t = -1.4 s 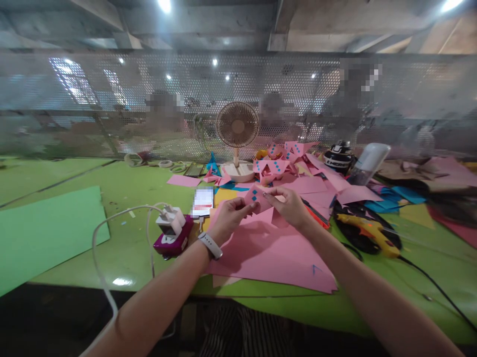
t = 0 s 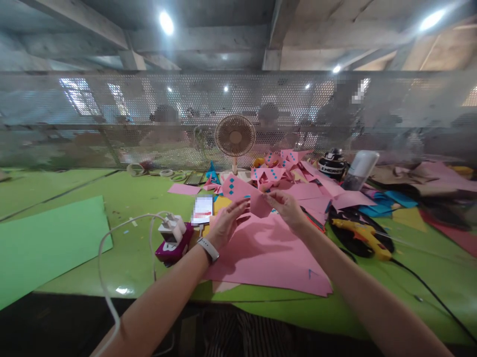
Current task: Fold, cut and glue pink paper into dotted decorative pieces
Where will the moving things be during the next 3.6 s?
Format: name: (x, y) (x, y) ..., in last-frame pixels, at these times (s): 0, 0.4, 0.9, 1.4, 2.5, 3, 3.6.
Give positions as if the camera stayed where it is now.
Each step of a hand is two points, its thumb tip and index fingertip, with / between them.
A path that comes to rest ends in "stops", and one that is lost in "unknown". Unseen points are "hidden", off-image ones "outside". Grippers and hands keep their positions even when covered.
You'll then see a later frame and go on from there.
folded pink paper piece with blue dots: (245, 193) (240, 199) (234, 201) (237, 199) stops
yellow hot glue gun: (362, 233) (362, 233) (362, 233) hidden (297, 187) (289, 204) (283, 209)
left hand: (241, 203)/(247, 199) (248, 207)/(251, 206) (243, 205)/(238, 200) (244, 207)/(239, 200) (244, 206)/(245, 204) (246, 207)/(247, 205) (250, 210)/(252, 208)
right hand: (266, 197)/(263, 200) (270, 193)/(269, 192) (321, 200)/(324, 203) unknown

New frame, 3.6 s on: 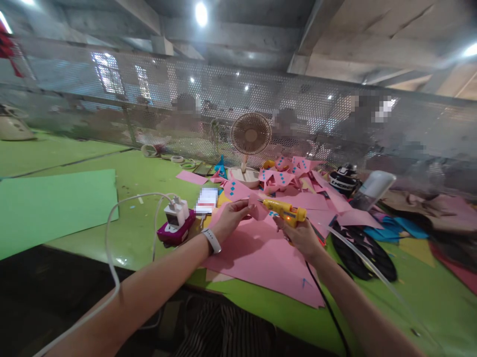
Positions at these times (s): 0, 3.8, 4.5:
folded pink paper piece with blue dots: (244, 196) (240, 193) (236, 193)
yellow hot glue gun: (288, 213) (351, 228) hidden
left hand: (255, 207)/(256, 206) (251, 202)/(252, 200) (247, 199)/(246, 199)
right hand: (275, 219)/(280, 227) (340, 227)/(338, 229) (330, 227)/(330, 230)

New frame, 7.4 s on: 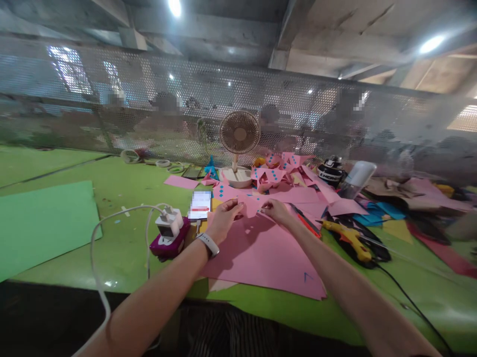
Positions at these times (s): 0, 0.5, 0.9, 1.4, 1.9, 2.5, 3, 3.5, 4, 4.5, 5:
folded pink paper piece with blue dots: (235, 197) (236, 198) (238, 199) (241, 203) (242, 203) (243, 203) (243, 203) (241, 201) (242, 201) (244, 200) (246, 201)
small blue paper dot: (259, 212) (266, 210) (265, 202) (256, 209) (257, 212) (256, 212) (255, 213) (255, 212) (254, 212) (257, 210) (257, 208)
left hand: (246, 204)/(246, 204) (247, 205)/(246, 205) (250, 207)/(248, 209) (254, 210)/(252, 212) (254, 210)/(253, 212) (258, 216)/(253, 214) (257, 215)/(253, 213) (257, 212)/(255, 213) (257, 213)/(253, 213) (257, 213)/(258, 211) (260, 215)/(260, 213)
right hand: (262, 211)/(262, 209) (264, 204)/(266, 205) (266, 201)/(266, 198) (257, 209)/(257, 206) (260, 210)/(255, 207) (260, 212)/(255, 209) (261, 213)/(257, 212) (262, 214)/(257, 213) (257, 215)/(254, 213) (259, 211)/(258, 212) (262, 210)/(261, 213)

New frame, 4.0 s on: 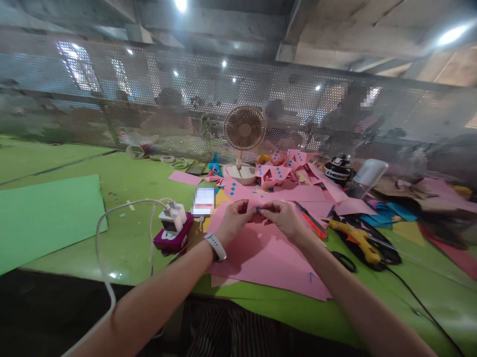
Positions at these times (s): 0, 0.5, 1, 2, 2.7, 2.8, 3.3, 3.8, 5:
right hand: (261, 212)/(258, 210) (263, 207)/(262, 209) (266, 207)/(265, 210) (266, 208)/(263, 211) (267, 206)/(265, 205) (269, 206)/(266, 201) (269, 212)/(263, 210) (266, 214)/(261, 212) (272, 213)/(268, 213)

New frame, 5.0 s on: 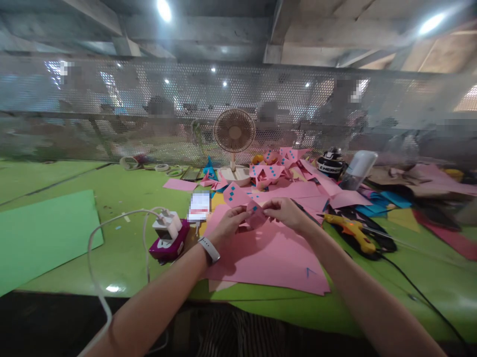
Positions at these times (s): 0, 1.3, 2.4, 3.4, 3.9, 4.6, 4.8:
folded pink paper piece with blue dots: (244, 202) (228, 198) (230, 195) (237, 195) stops
yellow hot glue gun: (350, 227) (350, 227) (349, 224) (303, 188) (302, 199) (284, 210) (284, 209)
small blue paper dot: (254, 209) (235, 193) (239, 195) (247, 196) (251, 197) stops
left hand: (253, 211)/(255, 211) (239, 201)/(232, 201) (242, 202)/(239, 205) (247, 207)/(246, 207) (249, 207)/(249, 208) stops
right hand: (266, 213)/(262, 213) (276, 201)/(274, 202) (352, 234)/(361, 239) (296, 203)/(293, 198) (294, 212)/(290, 208) (277, 216)/(277, 223) (277, 215)/(278, 223)

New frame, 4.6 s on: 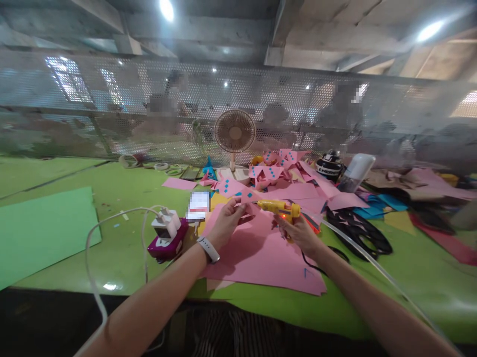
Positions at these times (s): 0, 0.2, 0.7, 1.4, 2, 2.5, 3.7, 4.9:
yellow hot glue gun: (282, 210) (282, 210) (283, 209) (283, 209) (283, 210) (283, 210) (289, 208) (364, 238)
right hand: (275, 216)/(276, 223) (276, 215)/(277, 224) (275, 215)/(277, 224) (274, 215)/(277, 225) (273, 216)/(278, 225) (273, 217)/(280, 225) (282, 210)/(280, 217) (371, 233)/(387, 242)

